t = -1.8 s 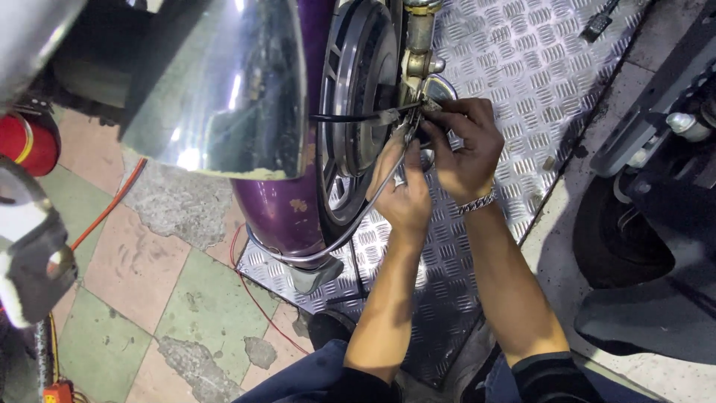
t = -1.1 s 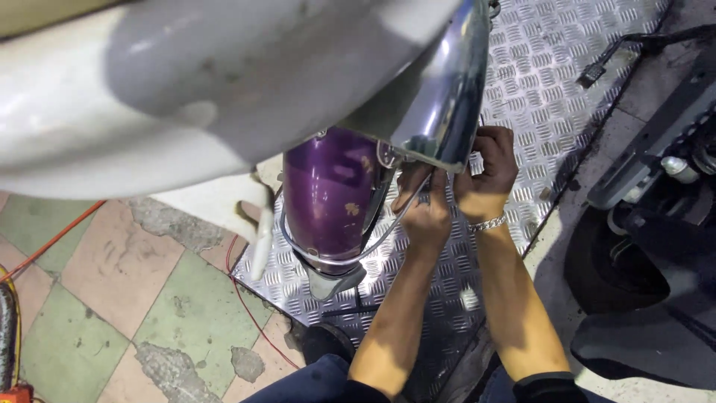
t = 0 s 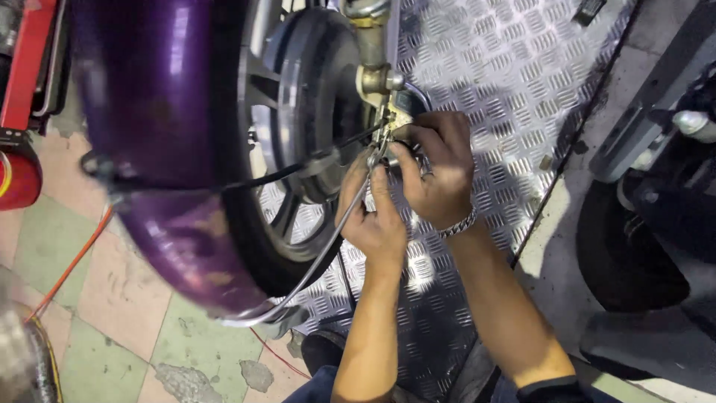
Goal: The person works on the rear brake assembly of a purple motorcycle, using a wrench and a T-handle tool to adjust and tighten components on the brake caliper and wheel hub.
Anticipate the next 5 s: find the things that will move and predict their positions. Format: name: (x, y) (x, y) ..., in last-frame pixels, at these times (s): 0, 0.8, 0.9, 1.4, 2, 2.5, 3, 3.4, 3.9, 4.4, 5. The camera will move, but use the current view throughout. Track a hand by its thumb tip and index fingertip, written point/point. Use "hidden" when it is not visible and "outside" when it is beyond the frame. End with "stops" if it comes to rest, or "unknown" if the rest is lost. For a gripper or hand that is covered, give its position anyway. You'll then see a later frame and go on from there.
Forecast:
small metal bolt: hidden (424, 148) (419, 150) (419, 150) (414, 119) (405, 116) (404, 114) (404, 116) (440, 138) (430, 151) (457, 138)
silver fender stay rod with bracket: (341, 227) (358, 208) (358, 205) (346, 217) (351, 208) (353, 204) (352, 207) (351, 211) (353, 205) (347, 206) (346, 208)
left hand: (381, 164)/(373, 161) (383, 178)/(370, 169) (384, 176)/(371, 166) (373, 181)/(360, 176) (375, 168)/(369, 167) (377, 165)/(370, 162) (379, 165)/(373, 157) (381, 165)/(375, 160) (378, 165)/(368, 163) (369, 174)/(353, 177) (368, 177)/(350, 179)
right hand: (394, 138)/(402, 137) (429, 150)/(427, 143) (430, 150)/(425, 145) (429, 151)/(425, 144) (423, 119)/(420, 120) (413, 114)/(410, 117) (411, 112)/(407, 115) (413, 114)/(410, 117) (446, 137)/(449, 131) (436, 155)/(439, 143) (463, 144)/(458, 141)

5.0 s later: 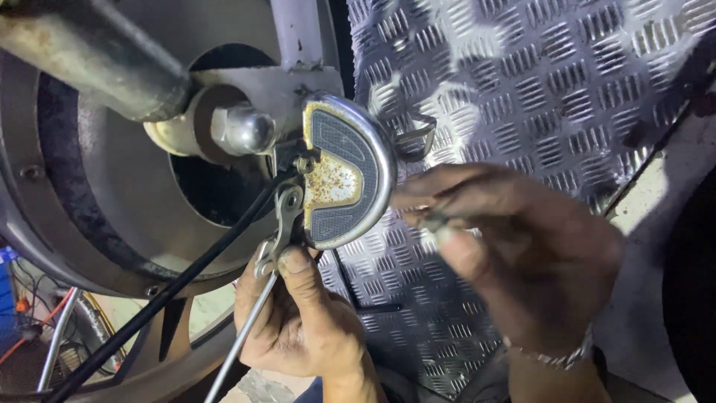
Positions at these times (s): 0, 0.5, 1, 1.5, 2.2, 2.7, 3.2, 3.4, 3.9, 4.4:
small metal bolt: (432, 221) hidden hidden hidden hidden hidden hidden hidden (381, 224) (301, 228)
silver fender stay rod with bracket: (246, 327) (245, 330) (244, 345) (248, 348) (250, 344) (244, 331) (250, 331) (248, 336) (244, 339) (234, 360)
chrome half-round footrest: (347, 172) (346, 173) (342, 157) (344, 165) (346, 170) (347, 171) (348, 171) (347, 171) (347, 171) (344, 152)
left hand: (290, 256)/(267, 253) (293, 254)/(269, 253) (295, 273)/(282, 258) (297, 273)/(289, 251) (297, 270)/(289, 251) (288, 244)/(276, 246) (290, 244)/(276, 251) (289, 243)/(271, 251) (288, 242)/(275, 245) (286, 253)/(282, 252)
right hand: (439, 243)/(437, 221) (364, 217)/(347, 214) (360, 198)/(408, 235) (356, 206)/(384, 243) (356, 213)/(343, 204) (355, 213)/(337, 191) (358, 215)/(346, 210) (416, 197)/(409, 197) (383, 211)/(407, 198) (309, 231)/(299, 201)

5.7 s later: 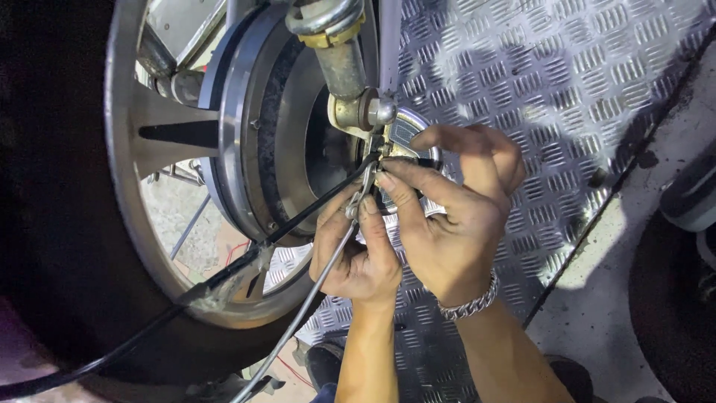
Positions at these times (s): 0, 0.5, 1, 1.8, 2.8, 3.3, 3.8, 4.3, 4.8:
chrome half-round footrest: (408, 146) (409, 145) (409, 147) (411, 140) (411, 140) (414, 138) (417, 138) (412, 138) (419, 127)
left hand: (364, 203)/(359, 205) (364, 203)/(362, 203) (363, 206)/(359, 203) (360, 207)/(359, 202) (359, 214)/(356, 206) (361, 193)/(358, 200) (375, 204)/(352, 197) (388, 199)/(369, 199) (387, 199)/(372, 207)
right hand: (381, 172)/(389, 165) (378, 176)/(388, 164) (378, 179)/(386, 174) (382, 169)/(385, 167) (380, 178)/(387, 173) (374, 176)/(381, 171) (376, 179)/(380, 175) (369, 180)/(381, 178) (379, 172)/(392, 171)

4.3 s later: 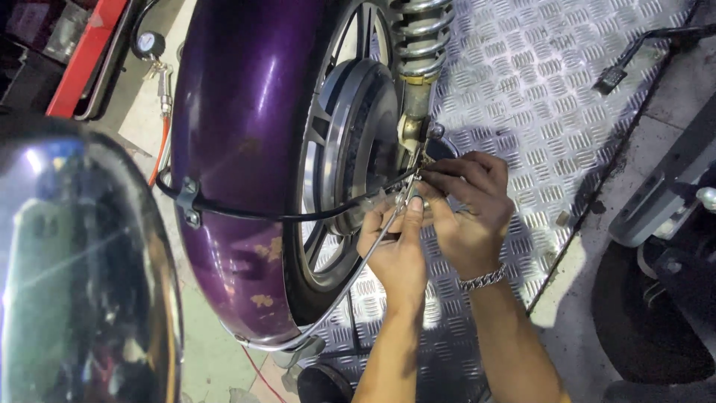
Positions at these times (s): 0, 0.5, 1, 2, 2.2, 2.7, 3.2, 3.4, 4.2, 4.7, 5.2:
black T-handle socket wrench: (351, 313) (351, 313) (351, 313) (351, 313) (351, 313) (351, 313) (351, 313) (351, 313) (477, 266) (515, 255) (478, 204)
silver fender stay rod with bracket: (367, 257) (370, 254) (369, 258) (369, 260) (368, 259) (366, 266) (369, 254) (369, 254) (369, 254) (375, 255) (385, 247)
left hand: (425, 195)/(406, 197) (421, 197)/(408, 204) (420, 198)/(410, 204) (424, 198)/(411, 199) (422, 198)/(411, 202) (425, 204)/(411, 201) (406, 267)/(398, 266) (370, 297)/(362, 293) (502, 294)/(496, 283) (440, 199)/(450, 219) (439, 188)/(453, 216)
right hand: (416, 177)/(425, 175) (421, 173)/(432, 172) (421, 179)/(431, 181) (426, 178)/(432, 178) (421, 177)/(427, 181) (468, 198)/(467, 194) (438, 247)/(443, 243) (429, 259)/(436, 253) (524, 373)/(499, 299) (605, 335)/(586, 330) (550, 321)/(539, 299)

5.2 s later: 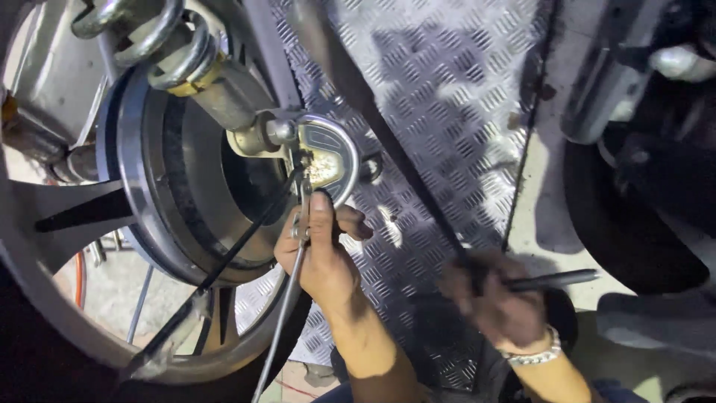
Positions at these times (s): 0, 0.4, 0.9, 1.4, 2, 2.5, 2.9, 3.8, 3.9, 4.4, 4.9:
black T-handle socket wrench: (401, 162) (407, 149) hidden hidden hidden hidden hidden hidden hidden (33, 174) (342, 163)
silver fender stay rod with bracket: (288, 293) (270, 304) hidden hidden hidden hidden hidden hidden hidden hidden (98, 295)
purple motorcycle: (157, 190) (157, 190) outside hidden hidden hidden hidden hidden hidden outside outside
left hand: (322, 195)/(355, 218) (380, 295)/(365, 266) unknown
right hand: (509, 280)/(492, 258) (450, 194)/(431, 216) unknown

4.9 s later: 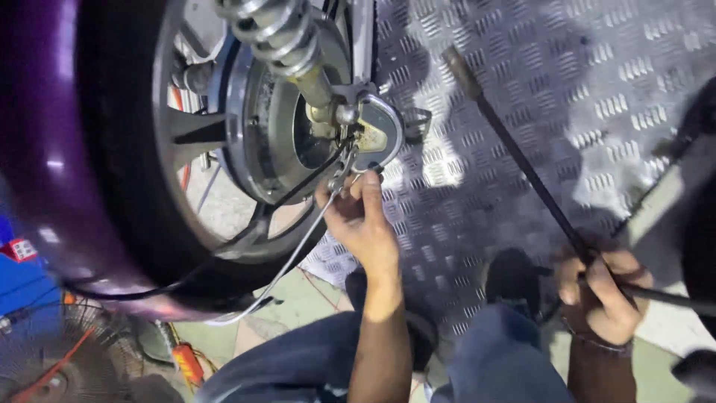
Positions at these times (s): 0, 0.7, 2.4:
black T-handle socket wrench: (526, 170) (486, 193) (529, 194)
left hand: (365, 180)/(334, 180) (356, 168)/(341, 168) (492, 175)/(498, 173)
right hand: (599, 265)/(593, 269) (579, 239)/(565, 215) unknown

